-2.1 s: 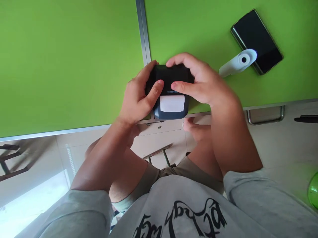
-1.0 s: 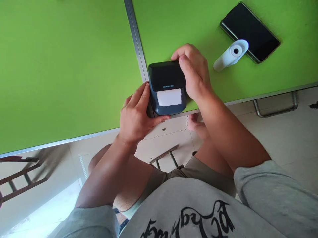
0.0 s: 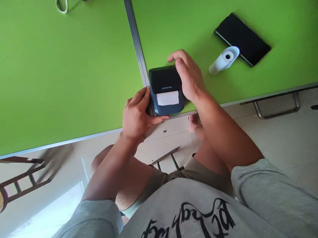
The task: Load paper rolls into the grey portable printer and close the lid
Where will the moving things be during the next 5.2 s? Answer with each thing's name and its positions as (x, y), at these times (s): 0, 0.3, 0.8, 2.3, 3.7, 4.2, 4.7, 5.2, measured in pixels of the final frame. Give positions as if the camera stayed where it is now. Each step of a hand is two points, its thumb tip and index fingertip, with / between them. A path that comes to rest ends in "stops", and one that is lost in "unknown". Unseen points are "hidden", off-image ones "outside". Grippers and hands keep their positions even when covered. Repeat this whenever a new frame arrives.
white paper roll with wide black core: hidden hidden (165, 86) (214, 51) (187, 58) stops
white paper roll with narrow core: (224, 61) (224, 61) (224, 61) (224, 61) (224, 61) (223, 62) (223, 63) (217, 54)
left hand: (171, 119)/(154, 88) (172, 119)/(149, 84) (143, 94)/(141, 86) (136, 105)/(128, 109) (139, 106)/(135, 115) (133, 89)/(129, 113) (138, 89)/(131, 114) (139, 89)/(132, 114)
right hand: (173, 58)/(167, 67) (168, 89)/(169, 70) (177, 35)/(182, 46) (230, 42)/(208, 47) (233, 62)/(248, 37) (207, 73)/(226, 39) (210, 73)/(227, 47) (203, 65)/(220, 39)

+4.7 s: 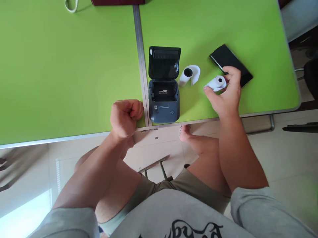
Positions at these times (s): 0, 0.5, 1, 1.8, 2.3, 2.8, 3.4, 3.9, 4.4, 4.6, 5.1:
grey portable printer: (164, 95) (164, 95) (164, 95) (164, 95) (164, 95) (163, 98) stops
white paper roll with narrow core: (216, 84) (212, 78) (162, 87) (161, 92) (161, 99) (161, 109) hidden hidden hidden hidden hidden
left hand: (139, 96)/(127, 118) (139, 96)/(128, 118) (136, 103)/(129, 120) (132, 97)/(129, 118) (138, 60)/(148, 57) (147, 66)/(154, 68) (162, 92)/(159, 79) (162, 118)/(153, 92) (166, 128)/(152, 92) stops
right hand: (204, 90)/(220, 71) (199, 82)/(215, 64) (166, 94)/(165, 85) (167, 90)/(163, 94) (167, 109)/(167, 114) (168, 113)/(172, 123) (168, 98)/(182, 107) unknown

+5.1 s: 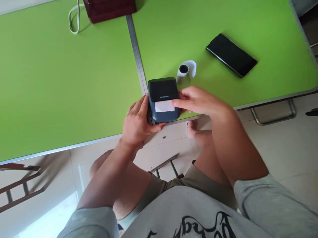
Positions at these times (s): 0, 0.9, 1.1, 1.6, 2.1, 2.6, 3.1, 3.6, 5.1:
white paper roll with wide black core: (183, 72) (183, 72) (183, 72) (183, 72) (183, 72) (183, 72) (181, 71) (181, 79) (194, 65)
white paper roll with narrow core: hidden (164, 98) (165, 96) (167, 78) (216, 66) (207, 63) stops
left hand: (169, 126)/(152, 94) (119, 100)/(125, 107) (114, 95)/(115, 123) (96, 87)/(111, 119) (108, 84)/(120, 113) (124, 92)/(125, 114) (128, 93)/(125, 117) (134, 94)/(128, 117) (144, 95)/(130, 116)
right hand: (167, 104)/(181, 107) (163, 83)/(170, 85) (169, 94)/(163, 91) (172, 85)/(171, 69) (201, 68)/(210, 72) (201, 69)/(209, 50) (180, 79)/(183, 59) (181, 85)/(181, 73) (189, 71)/(201, 41)

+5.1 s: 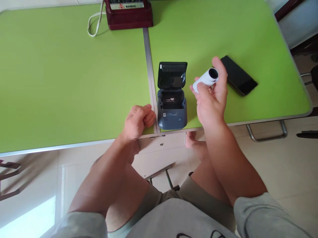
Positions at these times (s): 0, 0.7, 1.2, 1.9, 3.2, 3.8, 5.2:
grey portable printer: (172, 102) (172, 102) (172, 102) (172, 106) (174, 109) (172, 108) (173, 104)
white paper roll with wide black core: (206, 80) (170, 102) (176, 92) (171, 106) hidden hidden (172, 104)
left hand: (158, 102)/(138, 121) (173, 95)/(175, 94) (148, 91)/(157, 83) (162, 102)/(160, 89) unknown
right hand: (199, 84)/(213, 60) (171, 107)/(173, 86) (176, 100)/(177, 93) (178, 109)/(174, 112) (177, 99)/(175, 89) (188, 88)/(181, 90) (171, 90)/(174, 90)

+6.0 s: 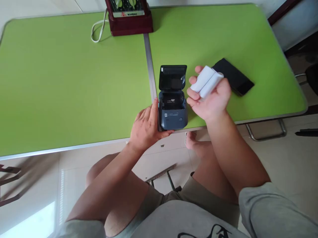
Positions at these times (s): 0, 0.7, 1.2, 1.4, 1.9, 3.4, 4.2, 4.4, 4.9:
white paper roll with wide black core: (206, 82) (194, 91) stops
white paper roll with narrow core: (217, 81) (217, 81) (217, 81) (214, 80) (212, 88) (177, 94) (172, 105) (175, 107) hidden
left hand: (177, 132)/(156, 97) (177, 133)/(156, 99) (176, 132)/(155, 99) (176, 133)/(155, 99) (176, 133)/(156, 100) (177, 131)/(157, 99) (173, 130)/(172, 110) stops
right hand: (210, 73)/(194, 78) (187, 96)/(191, 87) (208, 81)/(219, 71) (203, 87)/(210, 73) (203, 93)/(205, 84) (180, 99)/(173, 85) (178, 109)/(179, 110) (182, 90)/(183, 73) (181, 98)/(194, 117)

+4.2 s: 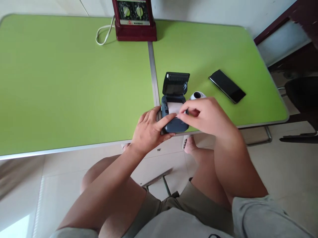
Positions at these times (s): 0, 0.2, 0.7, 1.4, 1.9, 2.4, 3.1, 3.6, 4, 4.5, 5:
white paper roll with narrow core: (175, 108) (177, 111) hidden hidden hidden hidden (177, 107) (176, 109) (236, 89) (221, 91) (215, 91)
left hand: (173, 133)/(174, 113) (174, 133)/(174, 116) (173, 132)/(173, 115) (174, 133)/(161, 104) (177, 131)/(161, 106) (176, 132)/(160, 106) stops
right hand: (180, 112)/(182, 114) (185, 95)/(186, 79) (183, 102)/(195, 121) (184, 102)/(191, 121) (186, 104)/(191, 122) (181, 112)/(191, 115) (180, 97)/(178, 97) (178, 109)/(170, 99) (232, 83)/(211, 76) (211, 93)/(218, 82) (209, 96)/(222, 80)

